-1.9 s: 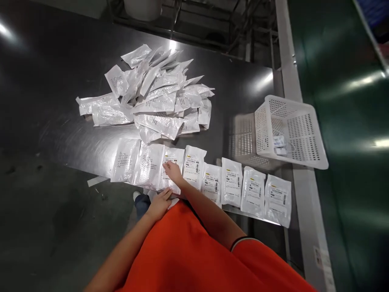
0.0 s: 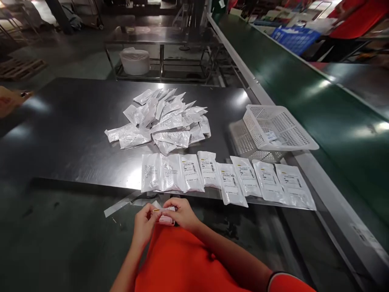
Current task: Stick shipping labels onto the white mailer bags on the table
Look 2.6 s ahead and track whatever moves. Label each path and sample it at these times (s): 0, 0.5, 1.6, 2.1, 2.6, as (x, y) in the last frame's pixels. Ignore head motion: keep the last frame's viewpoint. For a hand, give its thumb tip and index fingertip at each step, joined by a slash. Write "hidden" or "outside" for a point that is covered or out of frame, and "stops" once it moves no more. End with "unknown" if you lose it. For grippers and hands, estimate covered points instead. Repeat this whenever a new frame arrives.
strip of shipping labels: (166, 216) (174, 197) (161, 190) (151, 193) (150, 194)
left hand: (161, 210)/(157, 216) (174, 196)/(176, 202) (164, 196)/(163, 197) (148, 193)/(147, 185) (147, 194)/(151, 199)
right hand: (162, 210)/(163, 210) (171, 163)/(171, 165) (168, 176)/(167, 172) (150, 186)/(149, 185) (150, 162)/(150, 164)

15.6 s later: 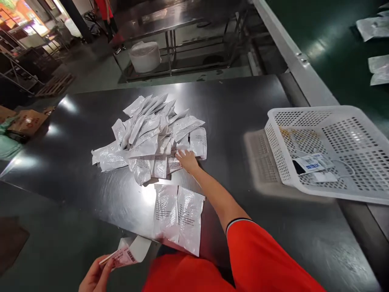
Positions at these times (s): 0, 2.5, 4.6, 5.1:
strip of shipping labels: hidden (148, 247) outside hidden
white mailer bag: (182, 149) (217, 226) stops
white mailer bag: hidden (313, 265) (251, 241) (251, 241)
right hand: (182, 163)/(175, 155) (308, 229)/(299, 226) (142, 214)/(142, 200) unknown

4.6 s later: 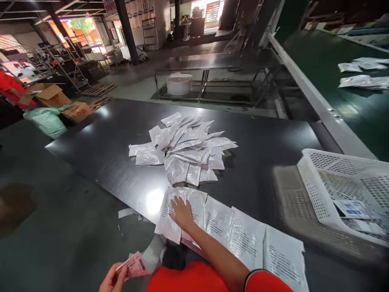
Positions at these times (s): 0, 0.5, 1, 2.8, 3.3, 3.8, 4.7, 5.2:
strip of shipping labels: (134, 265) hidden hidden hidden hidden outside outside outside
white mailer bag: (176, 170) (178, 169) (179, 167) (149, 198) stops
white mailer bag: hidden hidden hidden (203, 174) outside outside outside outside

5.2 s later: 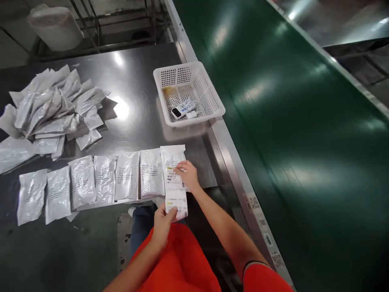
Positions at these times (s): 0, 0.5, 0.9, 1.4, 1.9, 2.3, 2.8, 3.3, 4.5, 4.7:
strip of shipping labels: (176, 199) (176, 213) (144, 198) (148, 201) (150, 202) (134, 216) (110, 216) (95, 213) (84, 213) (75, 225)
left hand: (177, 206)/(177, 204) (179, 234)/(181, 233) (147, 211)/(151, 206) (148, 211)/(146, 200) (148, 208)/(152, 208) (136, 233)/(141, 229) (105, 237)/(116, 227) (94, 213)/(102, 208) (76, 225)/(88, 223) (63, 241)/(75, 242)
right hand: (173, 168)/(174, 170) (169, 165)/(172, 154) (164, 180)/(164, 171) (146, 195)/(148, 192) (147, 157)/(148, 159) (140, 171)/(143, 157) (122, 184)/(122, 180) (98, 209)/(98, 207) (107, 186)/(113, 186) (80, 202)/(87, 195)

